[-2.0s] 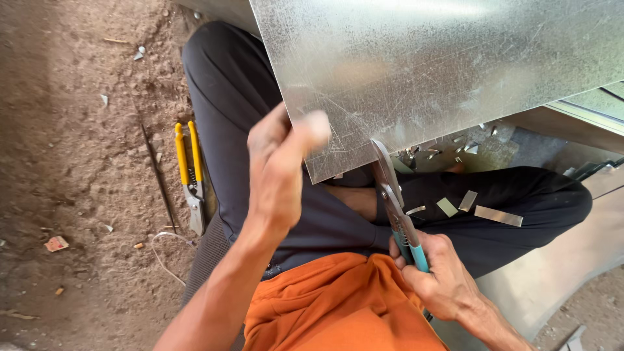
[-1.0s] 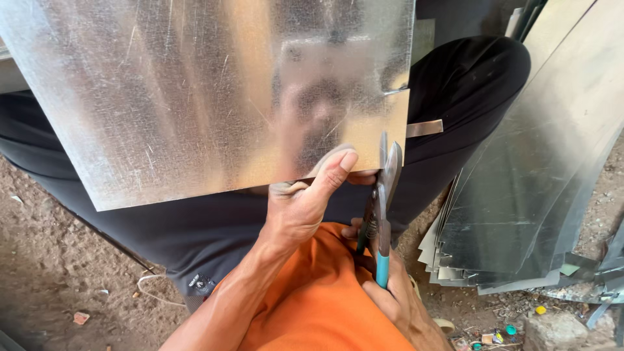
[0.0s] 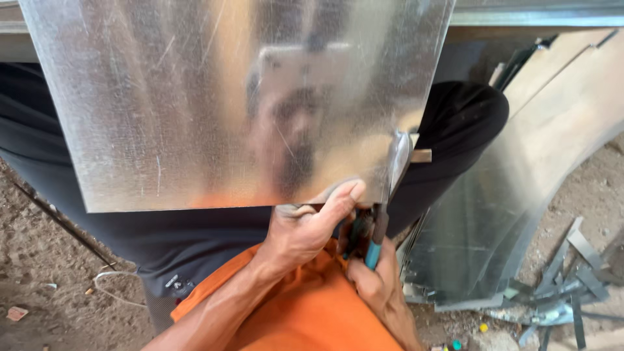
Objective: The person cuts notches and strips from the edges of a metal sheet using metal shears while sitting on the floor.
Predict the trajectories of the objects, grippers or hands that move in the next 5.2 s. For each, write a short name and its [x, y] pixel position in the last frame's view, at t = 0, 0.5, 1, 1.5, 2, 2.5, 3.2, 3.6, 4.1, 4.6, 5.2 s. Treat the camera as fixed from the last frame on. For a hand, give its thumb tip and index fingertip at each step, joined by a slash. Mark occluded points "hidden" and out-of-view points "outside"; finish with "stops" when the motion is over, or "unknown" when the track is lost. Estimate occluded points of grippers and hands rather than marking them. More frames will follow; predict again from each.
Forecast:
teal-handled metal shears: [384, 200] [313, 220] [310, 224] [247, 199] [269, 189] [257, 221] [281, 232] [330, 224] [370, 256] [376, 225] [361, 227]
galvanized metal sheet: [244, 88] [143, 65] [113, 40] [81, 62] [104, 67] [155, 79] [144, 72] [138, 47] [136, 21] [124, 24] [245, 82]
left hand: [353, 197]/[355, 181] [147, 205]/[152, 196] [173, 216]/[152, 186] [109, 220]/[79, 167] [123, 220]/[97, 168] [179, 202]/[161, 160] [175, 211]/[173, 180] [195, 182]/[157, 141] [166, 159]/[185, 150] [119, 164]/[159, 160] [338, 181]/[355, 180]
right hand: [359, 267]/[348, 239] [351, 267]/[353, 253] [336, 272]/[325, 246] [293, 272]/[257, 206] [313, 244]/[307, 231] [269, 300]/[251, 242] [294, 289]/[287, 266] [338, 289]/[328, 278] [340, 282]/[335, 272] [355, 271]/[346, 259] [345, 290]/[337, 252]

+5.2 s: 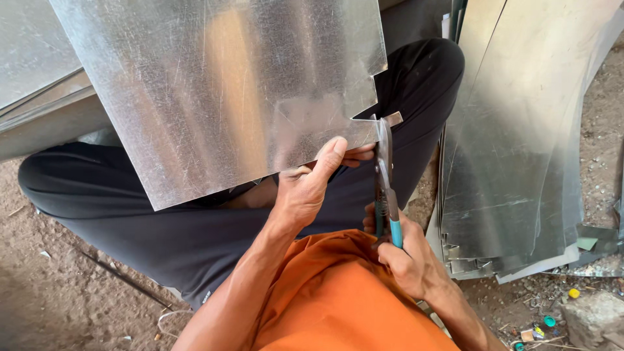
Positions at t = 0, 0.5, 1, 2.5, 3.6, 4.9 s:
teal-handled metal shears: [385, 185] [393, 185] [379, 190] [346, 223] [296, 191] [387, 182]
galvanized metal sheet: [234, 83] [241, 81] [246, 90] [284, 59] [148, 64] [180, 36]
left hand: [341, 142]/[359, 138] [347, 143]/[351, 132] [350, 142]/[353, 132] [172, 156]/[192, 164] [140, 220]/[140, 203] [60, 144]/[108, 179]
right hand: [387, 247]/[371, 217] [392, 244]/[386, 239] [382, 245]/[374, 236] [381, 252]/[376, 240] [342, 230]/[311, 201] [416, 221]/[417, 213]

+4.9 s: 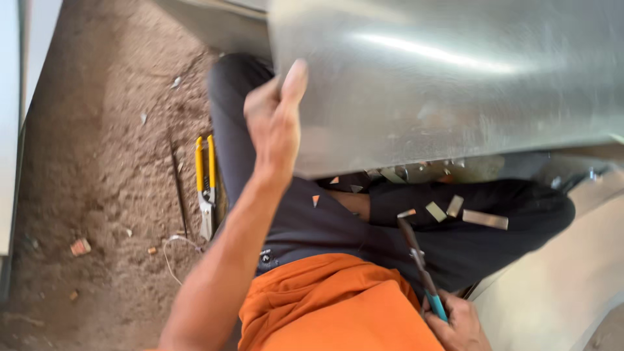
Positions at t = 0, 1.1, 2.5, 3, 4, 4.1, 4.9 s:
teal-handled metal shears: [420, 263] [409, 228] [464, 252] [444, 268] [401, 238] [401, 238] [452, 252]
galvanized metal sheet: [449, 73] [478, 131] [385, 105] [382, 107] [427, 120] [429, 120] [390, 107]
left hand: [301, 71]/[294, 113] [374, 158]/[379, 161] [487, 198]/[484, 194] [479, 188]/[476, 182] [369, 189]/[361, 151] [369, 191]/[362, 152] [445, 187]/[441, 188]
right hand: [429, 311]/[431, 305] [422, 283]/[413, 271] [435, 293]/[428, 284] [421, 317]/[409, 299] [422, 304]/[397, 256] [420, 299]/[400, 267] [426, 304]/[416, 284]

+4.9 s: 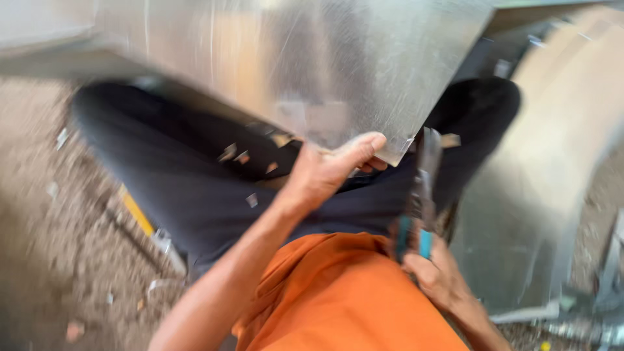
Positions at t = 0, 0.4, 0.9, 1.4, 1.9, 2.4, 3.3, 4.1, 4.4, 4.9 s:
teal-handled metal shears: [421, 195] [423, 191] [429, 193] [417, 219] [383, 243] [374, 189] [426, 200] [425, 204] [424, 203] [429, 201]
galvanized metal sheet: [302, 59] [360, 34] [326, 12] [277, 31] [469, 62] outside [576, 245] stops
left hand: [377, 142]/[380, 140] [430, 147]/[429, 136] [406, 149]/[404, 134] [390, 167]/[377, 154] [435, 224]/[423, 207] [507, 279]/[460, 267] [358, 126]/[372, 103] [308, 192]/[312, 186] [355, 191]/[365, 171] [224, 157]/[227, 117]
right hand: [409, 259]/[396, 241] [399, 253]/[394, 206] [423, 239]/[423, 234] [393, 260]/[391, 252] [383, 244]/[377, 237] [374, 245]/[369, 239] [402, 246]/[393, 233] [403, 245]/[392, 234] [400, 243]/[391, 233] [405, 241]/[393, 228]

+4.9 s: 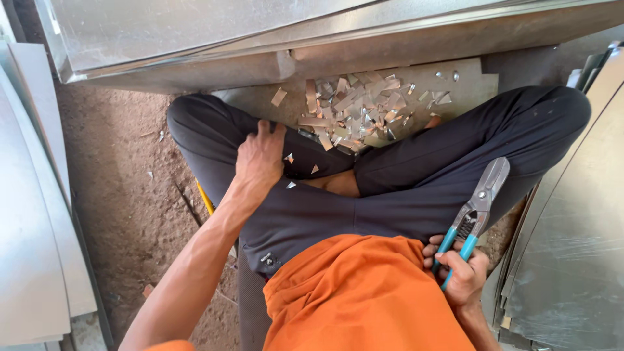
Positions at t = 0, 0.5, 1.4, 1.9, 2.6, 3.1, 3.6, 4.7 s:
left hand: [277, 158]/[281, 125] [309, 170]/[320, 165] [277, 188]/[284, 174] [290, 172]/[290, 162] [294, 171]/[303, 165] [293, 172]/[302, 171] [289, 173]/[297, 172] [279, 169]/[278, 167]

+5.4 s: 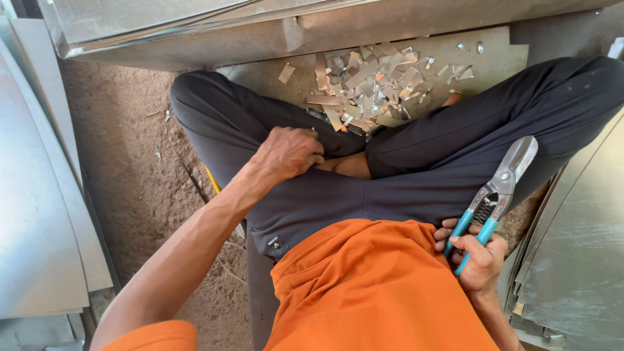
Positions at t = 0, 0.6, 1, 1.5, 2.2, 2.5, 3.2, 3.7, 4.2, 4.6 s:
teal-handled metal shears: [495, 197] [494, 195] [479, 173] [358, 167] [325, 159] [343, 161] [462, 189] [475, 179] [461, 196] [494, 198]
galvanized metal sheet: [146, 12] [146, 12] outside outside [203, 18] [230, 18] [351, 33] [350, 44] [305, 40] [317, 32]
left hand: [319, 160]/[317, 154] [313, 104]/[310, 83] outside [231, 129]/[227, 104] [231, 128]/[224, 96] [229, 92]/[238, 105] [443, 119]/[431, 87] [453, 117]/[446, 89] [445, 117]/[428, 123] [418, 132]/[408, 120]
right hand: [462, 239]/[447, 225] [459, 237]/[445, 224] [455, 221]/[445, 211] [381, 230]/[358, 204] [338, 210]/[334, 198] [358, 209]/[357, 207] [434, 252]/[433, 196] [449, 243]/[446, 233] [477, 243]/[476, 229] [466, 249]/[461, 240]

